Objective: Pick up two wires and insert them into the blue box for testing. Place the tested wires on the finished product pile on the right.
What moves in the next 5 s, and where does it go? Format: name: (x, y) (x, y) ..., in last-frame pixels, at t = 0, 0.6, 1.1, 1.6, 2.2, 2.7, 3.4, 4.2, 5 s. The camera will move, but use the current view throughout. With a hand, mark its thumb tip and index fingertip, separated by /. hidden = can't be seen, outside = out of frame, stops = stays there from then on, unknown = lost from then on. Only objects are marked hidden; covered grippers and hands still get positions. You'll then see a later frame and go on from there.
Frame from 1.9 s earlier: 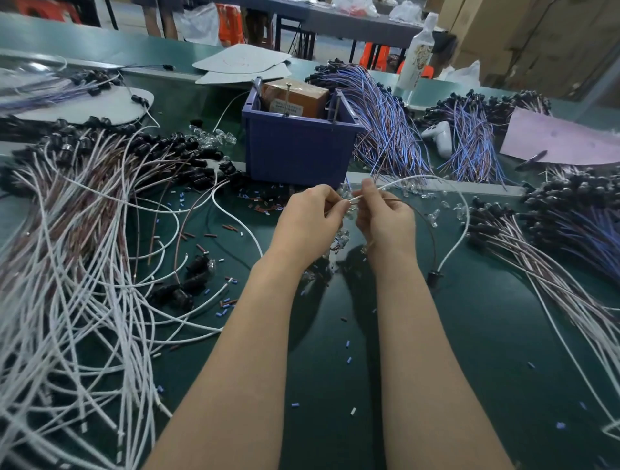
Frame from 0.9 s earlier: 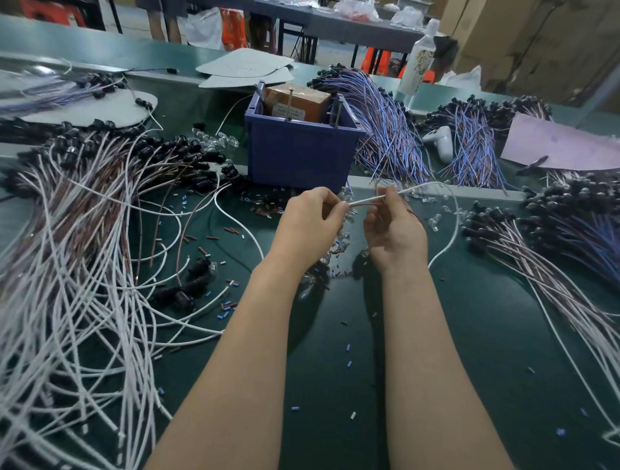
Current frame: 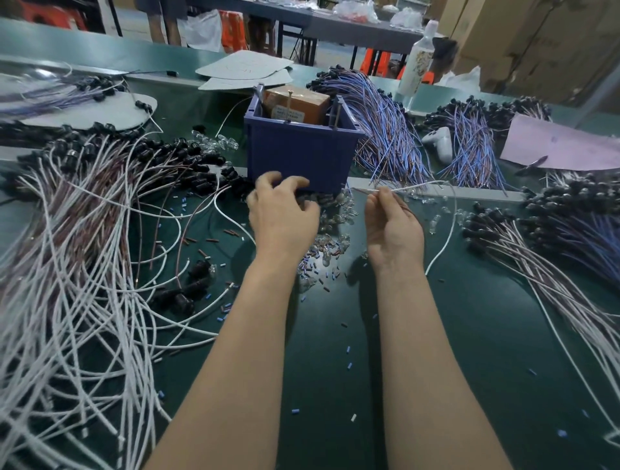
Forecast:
white and brown wire pair with black bulb socket: (444, 184) (414, 196) (341, 253) (316, 272) (320, 271) (320, 273) (332, 270) (372, 257) (559, 190)
left hand: (305, 200)/(307, 182) (329, 171)/(337, 181) (292, 146)/(307, 160) (277, 149)/(281, 147) (278, 147)/(282, 140) (277, 149)/(280, 140) (322, 192)/(335, 203) (293, 173)/(285, 209) (508, 193)/(521, 192)
right hand: (373, 190)/(376, 190) (336, 180)/(320, 183) (325, 173)/(321, 169) (350, 166)/(348, 156) (343, 164)/(338, 153) (342, 166)/(337, 154) (370, 164)/(366, 155) (295, 214)/(297, 206) (612, 231)/(596, 223)

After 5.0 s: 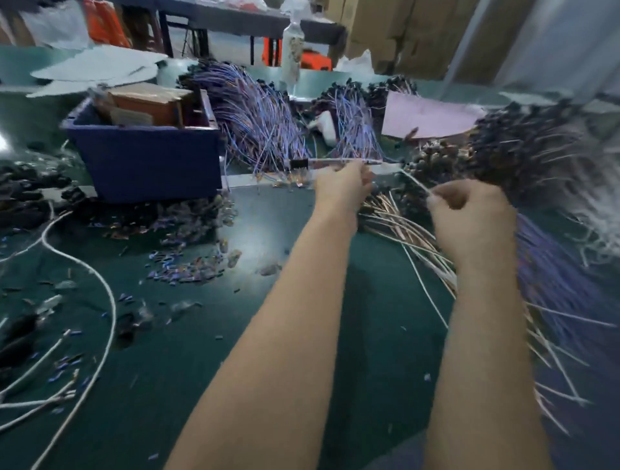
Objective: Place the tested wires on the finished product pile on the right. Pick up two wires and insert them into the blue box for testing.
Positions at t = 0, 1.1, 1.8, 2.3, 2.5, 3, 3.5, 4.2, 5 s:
white and brown wire pair with black bulb socket: (373, 163) (369, 214) stops
white and brown wire pair with black bulb socket: (108, 296) hidden (91, 298) (145, 188) (210, 175) (229, 202) (235, 195) (244, 189) (276, 201)
left hand: (358, 170)/(365, 167) (36, 167)/(34, 158) outside/(16, 187) (123, 153)/(150, 176) (194, 179)/(211, 182) (194, 210)/(204, 219) (197, 197)/(203, 196) (181, 193)/(191, 198) (196, 197)/(202, 202)
right hand: (435, 191)/(426, 185) (82, 234)/(102, 251) (28, 217)/(16, 227) (156, 155)/(157, 144) (226, 154)/(229, 156) (261, 175)/(251, 178) (230, 190)/(229, 191) (295, 179)/(282, 184) (223, 184)/(208, 190)

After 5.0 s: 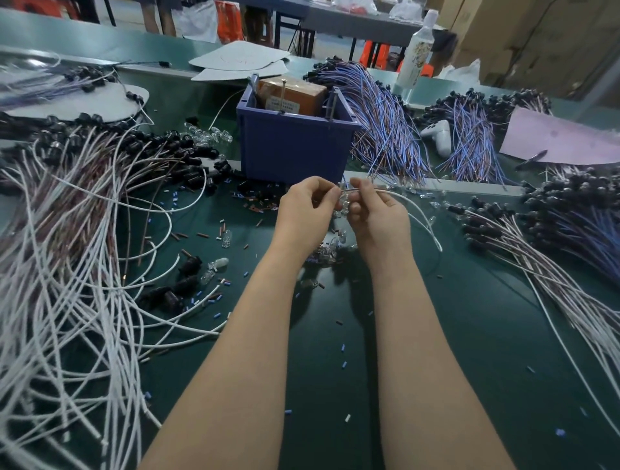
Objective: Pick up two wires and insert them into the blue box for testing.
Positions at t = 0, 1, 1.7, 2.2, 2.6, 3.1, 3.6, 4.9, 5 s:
white and brown wire pair with black bulb socket: (412, 204) (422, 205) (421, 206) (419, 204) (417, 204) (405, 209) (373, 216) (384, 235) (385, 236)
left hand: (336, 187)/(340, 193) (325, 186)/(332, 192) (321, 193)/(330, 200) (315, 189)/(322, 195) (306, 190)/(319, 200) (329, 181)/(342, 183) (290, 178)/(303, 179) (297, 174)/(306, 174) (294, 173)/(303, 174)
right hand: (361, 179)/(348, 182) (371, 182)/(357, 190) (348, 188)/(341, 196) (349, 185)/(342, 193) (348, 185)/(342, 192) (345, 178)/(339, 180) (308, 179)/(299, 205) (318, 194)/(310, 190) (313, 194)/(307, 192)

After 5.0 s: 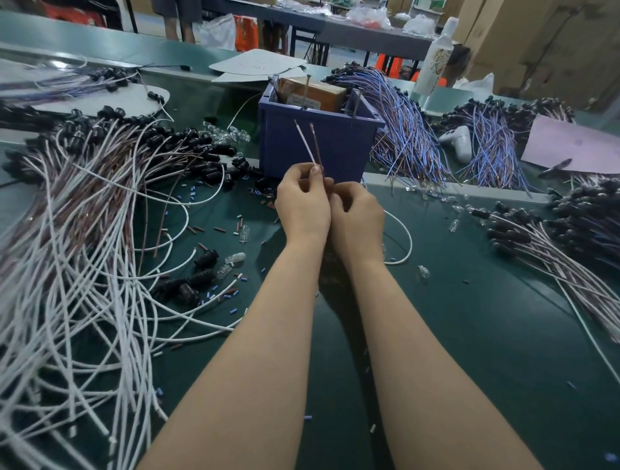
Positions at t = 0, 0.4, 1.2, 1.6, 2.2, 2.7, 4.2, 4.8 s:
white and brown wire pair with black bulb socket: (408, 235) (405, 242) (329, 248) (332, 249) (333, 249) (342, 258) (347, 254) (346, 256)
left hand: (314, 168)/(324, 169) (323, 175)/(331, 169) (295, 160)/(300, 148) (300, 163)/(305, 151) (293, 163)/(294, 149) (289, 164)/(290, 148) (286, 155)/(291, 142) (292, 157)/(299, 144)
right hand: (334, 190)/(327, 189) (333, 183)/(328, 186) (356, 172)/(356, 155) (354, 176)/(349, 156) (353, 177)/(347, 155) (377, 174)/(382, 158) (371, 177)/(372, 149) (372, 182)/(369, 150)

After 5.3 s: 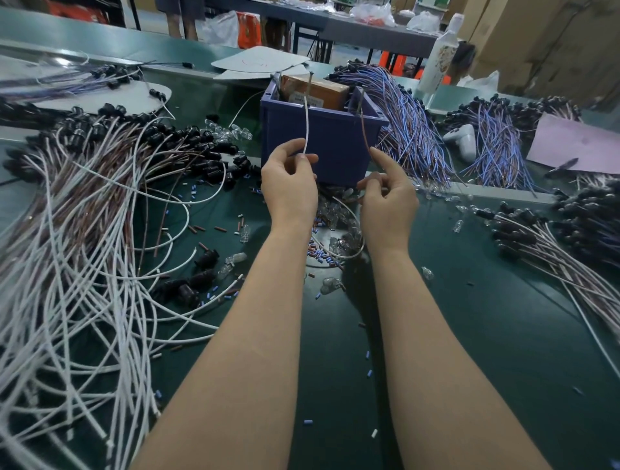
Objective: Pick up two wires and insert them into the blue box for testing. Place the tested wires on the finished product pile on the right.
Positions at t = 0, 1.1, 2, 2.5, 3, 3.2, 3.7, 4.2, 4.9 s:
white and brown wire pair with black bulb socket: (349, 257) (348, 256) (353, 258) (357, 274) (345, 274) (327, 274) (275, 247) (263, 235) (259, 224)
small clear glass bulb: hidden hidden hidden hidden hidden hidden (359, 175) (368, 176) (394, 182)
left hand: (297, 156)/(305, 142) (304, 154)/(314, 141) (313, 137)/(336, 151) (302, 167)/(312, 175) (341, 164)/(339, 171) (335, 159)/(336, 166) (351, 183)/(354, 179) (359, 183)/(360, 186) (350, 163)/(343, 171)
right hand: (374, 181)/(370, 149) (373, 181)/(366, 149) (389, 160)/(370, 171) (344, 206)/(349, 205) (356, 202)/(356, 203) (339, 186)/(338, 186) (359, 172)/(351, 173) (364, 168)/(360, 178) (390, 179)/(380, 190)

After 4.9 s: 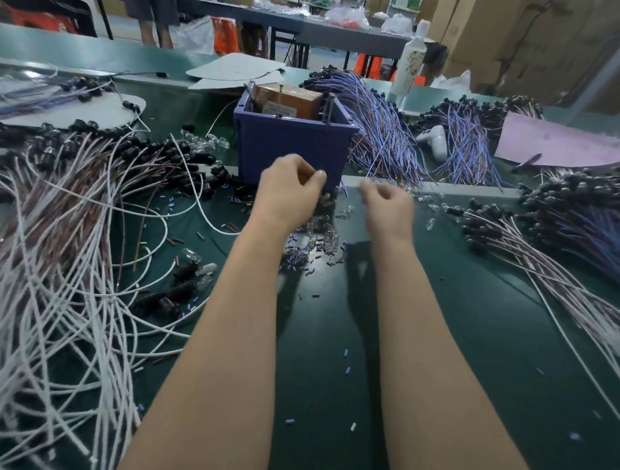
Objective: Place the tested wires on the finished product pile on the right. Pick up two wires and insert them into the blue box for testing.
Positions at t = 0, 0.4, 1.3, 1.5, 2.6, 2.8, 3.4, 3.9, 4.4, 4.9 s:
white and brown wire pair with black bulb socket: (237, 234) (265, 228) (303, 228) (297, 226) (262, 241) (265, 240) (253, 245) (256, 241) (257, 247) (255, 249)
small clear glass bulb: (366, 186) (409, 187) hidden hidden hidden hidden hidden hidden hidden hidden
small clear glass bulb: hidden hidden hidden hidden hidden hidden (352, 180) (335, 186) (338, 189) (345, 193)
left hand: (322, 171)/(317, 178) (339, 166)/(331, 175) (375, 191)/(368, 199) (371, 183)/(364, 192) (338, 181)/(330, 197) (340, 185)/(331, 198) (328, 192)/(331, 184) (322, 199)/(331, 188) (326, 200)/(336, 189) (338, 199)/(340, 197)
right hand: (362, 183)/(354, 195) (410, 189)/(411, 176) (415, 188)/(423, 187) (392, 200)/(386, 204) (384, 206)/(381, 185) (386, 203)/(379, 185) (354, 189)/(354, 180) (340, 187)/(335, 179) (344, 184)/(338, 181) (346, 189)/(347, 190)

